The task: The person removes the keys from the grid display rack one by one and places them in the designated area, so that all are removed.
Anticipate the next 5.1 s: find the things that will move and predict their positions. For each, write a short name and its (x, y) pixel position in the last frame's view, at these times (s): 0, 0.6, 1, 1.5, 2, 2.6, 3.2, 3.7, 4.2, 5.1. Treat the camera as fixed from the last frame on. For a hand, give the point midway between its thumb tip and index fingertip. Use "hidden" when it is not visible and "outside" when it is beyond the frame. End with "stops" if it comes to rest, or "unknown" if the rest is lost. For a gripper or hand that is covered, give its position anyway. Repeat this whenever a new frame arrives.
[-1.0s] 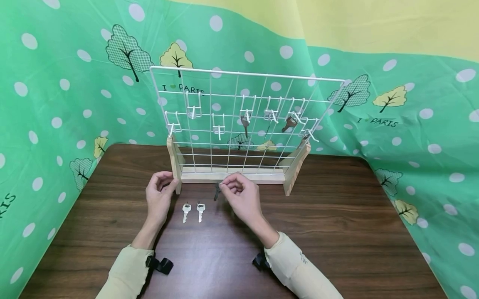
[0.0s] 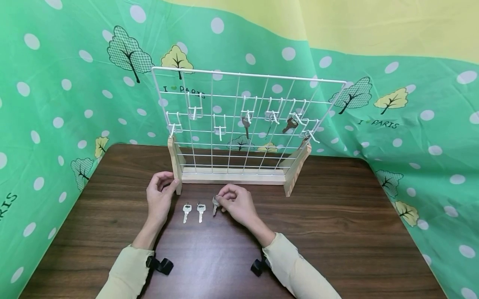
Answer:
right hand: (224, 200) (224, 203) (224, 205) (223, 204) (224, 203) (227, 200) (230, 187) (236, 177) (249, 166) (259, 133)

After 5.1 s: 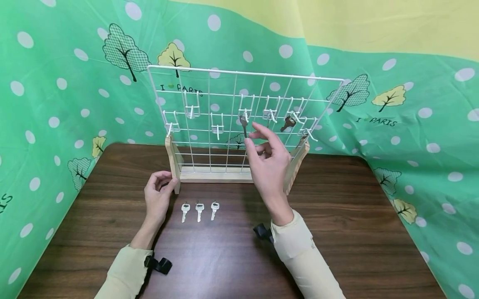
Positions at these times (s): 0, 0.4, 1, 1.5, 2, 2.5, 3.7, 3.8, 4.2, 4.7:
silver key: (244, 124) (244, 123) (241, 121) (241, 123) (241, 123) (242, 125) (241, 150) (241, 153) (242, 165) (237, 176)
right hand: (257, 131) (255, 123) (251, 117) (251, 117) (252, 121) (254, 123) (253, 143) (253, 146) (253, 158) (246, 174)

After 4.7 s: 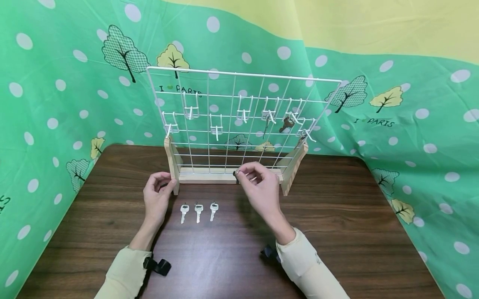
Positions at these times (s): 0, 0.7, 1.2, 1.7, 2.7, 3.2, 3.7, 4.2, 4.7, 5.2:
silver key: (236, 176) (232, 191) (227, 202) (225, 207) (228, 210) stops
right hand: (245, 173) (240, 187) (236, 196) (234, 202) (237, 203) (237, 203) (237, 208) (237, 208) (238, 205) (243, 190)

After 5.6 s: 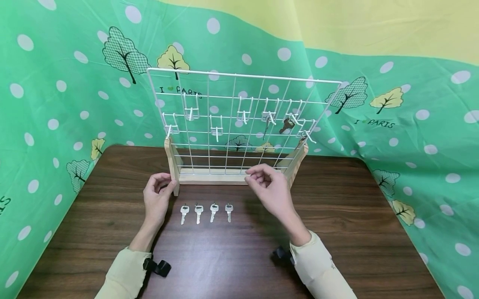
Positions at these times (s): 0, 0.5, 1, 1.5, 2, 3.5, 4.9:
silver key: (267, 125) (267, 125) (267, 125) (268, 124) (266, 122) (263, 128) (266, 137)
right hand: (254, 177) (273, 152) (276, 134) (274, 125) (274, 122) (275, 123) (278, 132)

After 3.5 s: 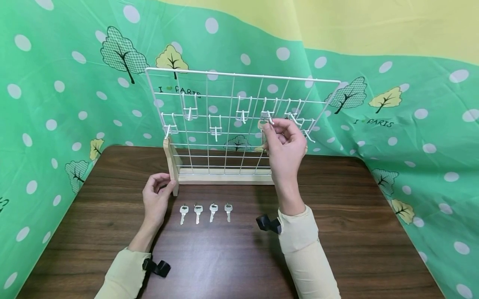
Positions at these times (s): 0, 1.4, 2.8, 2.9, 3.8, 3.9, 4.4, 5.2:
silver key: (262, 128) (265, 137) (265, 167) (263, 169) (253, 191) (251, 192) (245, 201) (241, 209)
right hand: (274, 122) (277, 132) (276, 160) (275, 162) (264, 184) (261, 186) (255, 195) (251, 203)

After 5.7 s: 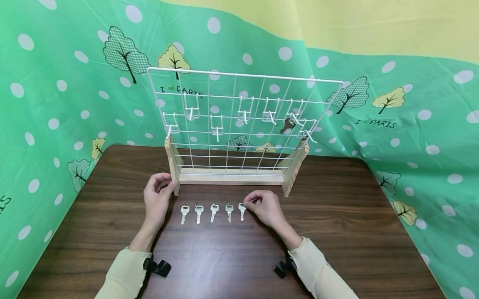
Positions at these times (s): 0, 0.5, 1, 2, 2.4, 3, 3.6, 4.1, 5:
right hand: (252, 204) (252, 205) (252, 208) (257, 193) (270, 172) (294, 147) (299, 126) (298, 123) (304, 127)

